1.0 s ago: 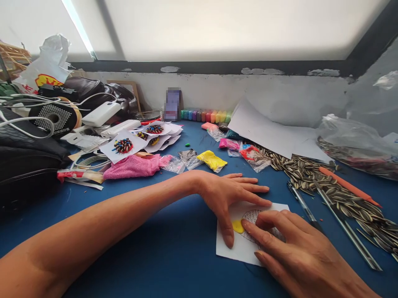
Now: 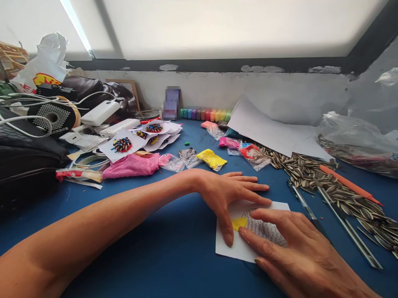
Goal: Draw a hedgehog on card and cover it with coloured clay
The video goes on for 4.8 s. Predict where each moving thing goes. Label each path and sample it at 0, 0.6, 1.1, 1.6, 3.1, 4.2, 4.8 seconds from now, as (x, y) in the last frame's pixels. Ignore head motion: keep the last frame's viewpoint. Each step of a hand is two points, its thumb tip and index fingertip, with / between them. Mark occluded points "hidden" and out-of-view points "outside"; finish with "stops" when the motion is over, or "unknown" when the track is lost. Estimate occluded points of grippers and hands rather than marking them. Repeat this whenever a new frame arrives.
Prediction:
right hand: (263, 247)/(242, 232) (263, 250)/(243, 236) (263, 248)/(243, 233) (267, 242)/(246, 227) (248, 239)/(229, 224) (262, 235)/(246, 220) (249, 239)/(236, 218)

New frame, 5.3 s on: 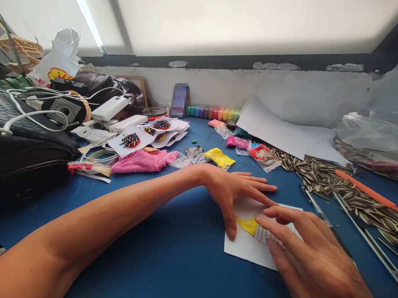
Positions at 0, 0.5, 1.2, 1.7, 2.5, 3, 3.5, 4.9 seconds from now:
white card with hedgehog drawing: (264, 232) (264, 232) (264, 232) (264, 232) (275, 237) (278, 240) (280, 212) (277, 214)
piece of yellow clay: (249, 225) (248, 226) (245, 226) (248, 225) (249, 225) (250, 225) (275, 219) (279, 221)
left hand: (234, 238)/(282, 208) (234, 236)/(282, 208) (235, 236)/(279, 205) (236, 239)/(280, 207) (259, 204)/(278, 196) (256, 205)/(250, 202) (251, 193)/(257, 193) (260, 229)/(286, 201)
right hand: (273, 240)/(256, 221) (273, 239)/(256, 220) (269, 251)/(251, 224) (271, 246)/(258, 218) (294, 226)/(284, 199) (306, 224)/(293, 198) (300, 227)/(285, 217) (283, 252)/(272, 221)

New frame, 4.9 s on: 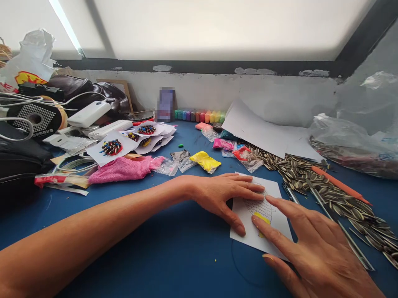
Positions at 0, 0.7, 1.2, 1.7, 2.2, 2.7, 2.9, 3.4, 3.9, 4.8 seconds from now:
left hand: (244, 229)/(269, 198) (246, 233)/(268, 198) (249, 235)/(268, 198) (246, 235)/(268, 199) (245, 236)/(267, 198) (246, 238)/(267, 200) (245, 236)/(269, 200) (245, 236)/(268, 200) (248, 237)/(270, 199) (242, 180)/(233, 181)
right hand: (264, 251)/(256, 220) (268, 245)/(257, 220) (280, 243)/(263, 213) (278, 252)/(261, 226) (278, 253)/(262, 229) (279, 264)/(262, 241) (276, 267)/(259, 239) (283, 263)/(262, 239) (277, 258)/(263, 220) (290, 232)/(281, 198)

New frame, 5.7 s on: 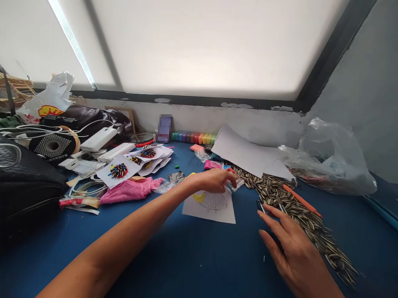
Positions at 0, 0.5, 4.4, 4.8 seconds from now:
white card with hedgehog drawing: (210, 204) (222, 219) (224, 216) (224, 216)
piece of yellow clay: (199, 198) (207, 212) (211, 212) (211, 212)
bag of pink clay: (213, 165) (213, 165) (219, 153) (230, 170)
left hand: (222, 189)/(235, 189) (234, 196)/(246, 189) (218, 158)/(220, 159) (226, 172)/(227, 173)
right hand: (262, 231)/(257, 213) (245, 231)/(237, 216) (249, 218)/(246, 222) (250, 217)/(247, 222)

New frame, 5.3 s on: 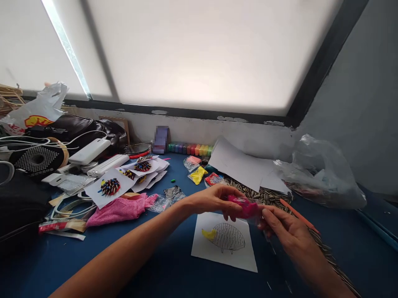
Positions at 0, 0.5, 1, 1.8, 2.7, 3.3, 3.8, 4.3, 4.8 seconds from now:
bag of pink clay: (246, 208) (237, 203) (241, 208) (250, 206) (250, 213) (245, 211) (247, 210) (245, 212) (247, 214)
left hand: (245, 211)/(247, 203) (240, 200)/(240, 200) (240, 203)/(246, 206) (256, 214)/(248, 220) (252, 211)/(249, 199) (253, 215)/(239, 207) (251, 207)/(248, 203) (247, 229)/(249, 207) (253, 229)/(243, 220)
right hand: (260, 209)/(253, 218) (239, 208)/(239, 217) (248, 207)/(248, 225) (248, 211)/(249, 225) (253, 210)/(263, 220) (254, 207)/(251, 211) (253, 210)/(247, 204) (247, 215)/(245, 205) (245, 219)/(237, 217)

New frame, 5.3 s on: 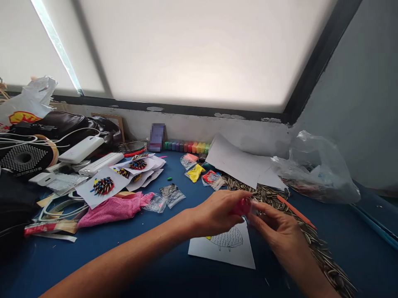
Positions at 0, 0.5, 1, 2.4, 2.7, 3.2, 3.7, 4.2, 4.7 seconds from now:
left hand: (241, 219)/(253, 197) (250, 204)/(247, 201) (240, 187)/(235, 199) (253, 201)/(257, 197) (247, 196)/(240, 203) (251, 203)/(249, 201) (251, 209)/(241, 204) (254, 206)/(243, 205) (252, 205)/(241, 204)
right hand: (244, 213)/(240, 203) (247, 212)/(246, 199) (249, 208)/(246, 200) (249, 211)/(243, 201) (248, 212)/(244, 220) (249, 212)/(243, 197) (247, 212)/(243, 197) (245, 214)/(239, 207) (248, 215)/(243, 205)

